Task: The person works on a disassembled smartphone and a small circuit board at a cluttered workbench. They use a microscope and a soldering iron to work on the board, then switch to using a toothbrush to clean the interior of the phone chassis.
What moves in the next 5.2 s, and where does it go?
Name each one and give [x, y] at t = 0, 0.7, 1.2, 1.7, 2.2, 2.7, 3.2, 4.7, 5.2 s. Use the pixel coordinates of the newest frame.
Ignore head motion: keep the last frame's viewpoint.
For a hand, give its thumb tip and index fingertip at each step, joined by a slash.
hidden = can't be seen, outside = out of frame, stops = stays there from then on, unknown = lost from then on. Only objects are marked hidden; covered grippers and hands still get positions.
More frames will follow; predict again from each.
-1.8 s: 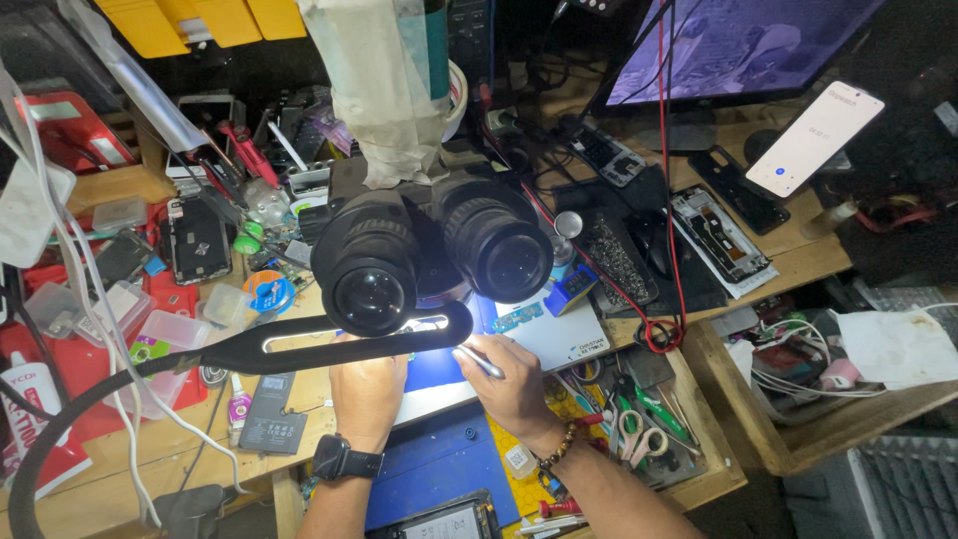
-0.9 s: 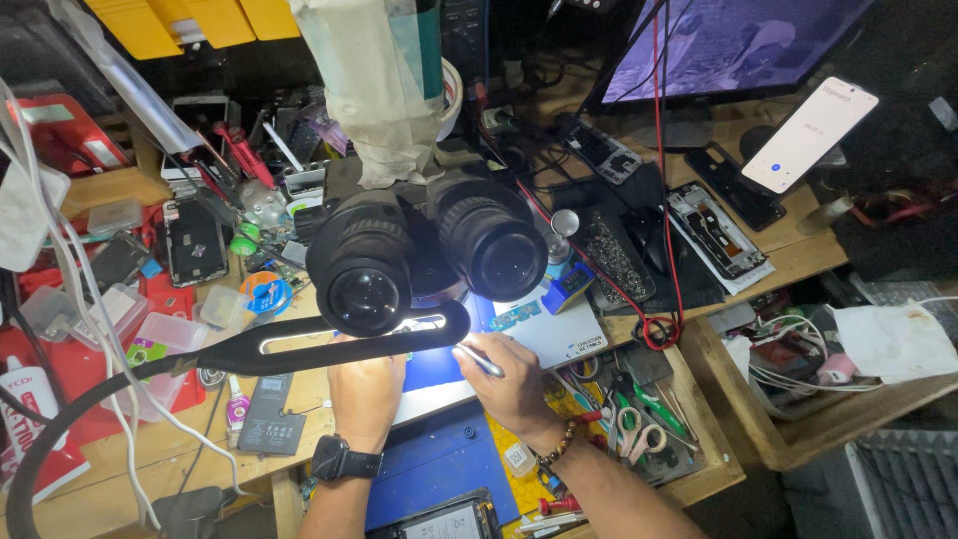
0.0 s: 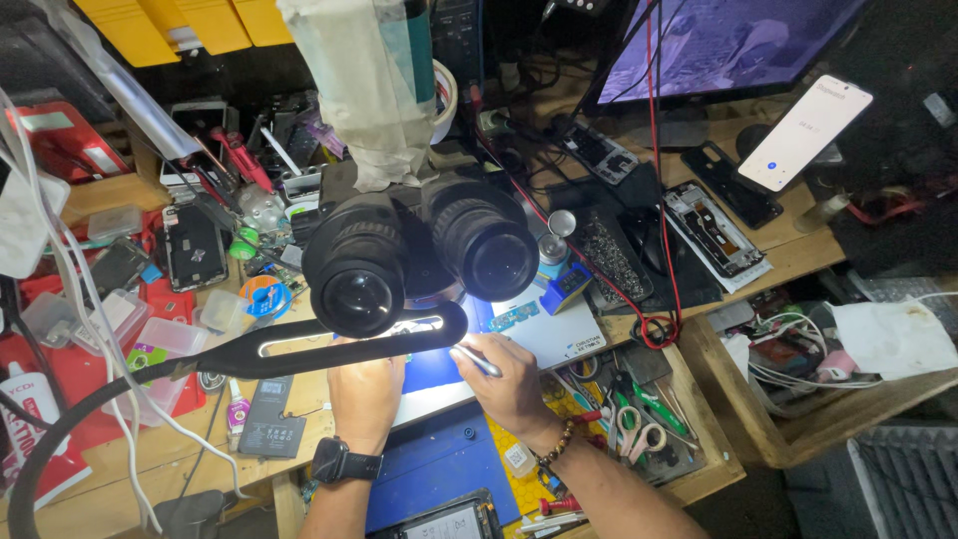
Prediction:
silver precision knife: [476, 359] [474, 359] [473, 358] [474, 358] [474, 356] [473, 355] [474, 357] [491, 364] [497, 362]
right hand: [455, 352]/[463, 341] [454, 352]/[463, 344] [453, 351]/[461, 342] [454, 349]/[463, 341] [454, 350]/[463, 341] [454, 349]/[462, 341] [454, 350]/[462, 341] [478, 365]/[484, 354] [479, 359]/[482, 350]

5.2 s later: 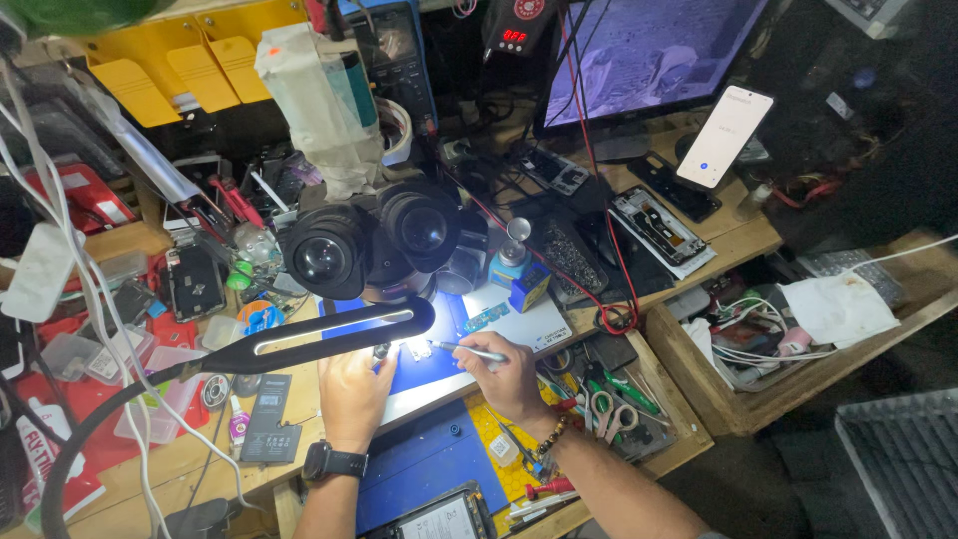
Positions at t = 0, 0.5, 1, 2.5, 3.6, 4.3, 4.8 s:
silver precision knife: [473, 352] [473, 352] [474, 352] [476, 352] [475, 348] [443, 392] [440, 409]
dark rotary grinding pen: [380, 353] [380, 354] [378, 351] [376, 349] [365, 352] [370, 411] [369, 426]
left hand: [395, 350]/[385, 352] [395, 355]/[385, 348] [391, 352]/[384, 345] [390, 347]/[380, 336] [380, 346]/[370, 334] [374, 403]/[365, 403] [375, 423]/[366, 415]
right hand: [456, 350]/[459, 342] [460, 351]/[460, 346] [458, 350]/[459, 343] [458, 350]/[460, 341] [461, 347]/[461, 341] [456, 392]/[456, 377] [448, 411]/[446, 393]

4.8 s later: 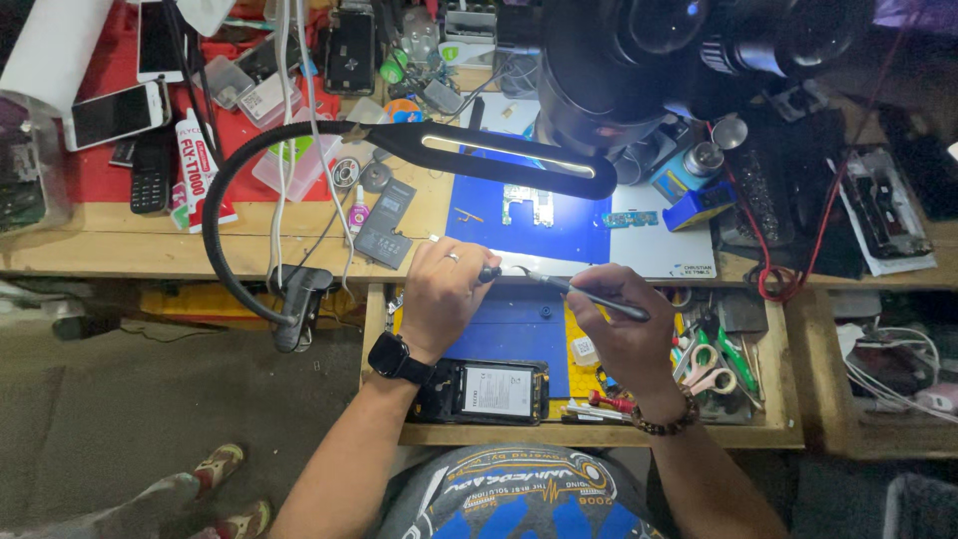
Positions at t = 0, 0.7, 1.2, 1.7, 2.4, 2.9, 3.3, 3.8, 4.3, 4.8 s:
silver precision knife: [587, 295] [875, 302] [904, 337] [517, 320] [539, 333] stops
dark rotary grinding pen: [488, 274] [486, 318] [481, 304] [472, 290] [503, 313] [510, 316] [515, 316] [519, 325] [461, 323] hidden
blue and yellow bit box: [699, 207] [699, 207] [699, 207] [699, 207] [699, 207] [699, 207] [699, 207] [699, 207] [699, 207] [632, 262]
left hand: [492, 273]/[492, 262] [510, 307]/[492, 313] [510, 297]/[496, 303] [507, 288]/[479, 303] [529, 311]/[502, 314] [520, 320]/[506, 313] [511, 318]/[505, 314] [511, 320]/[507, 320] [477, 328]/[463, 312] [525, 319]/[521, 288]
right hand: [572, 298]/[578, 281] [859, 290]/[877, 277] [877, 304]/[885, 299] [539, 345]/[534, 329] [537, 308]/[543, 287] [530, 310]/[530, 288] [530, 312]/[528, 284] [525, 316]/[539, 340] [665, 207]/[742, 172] [615, 284]/[680, 240]

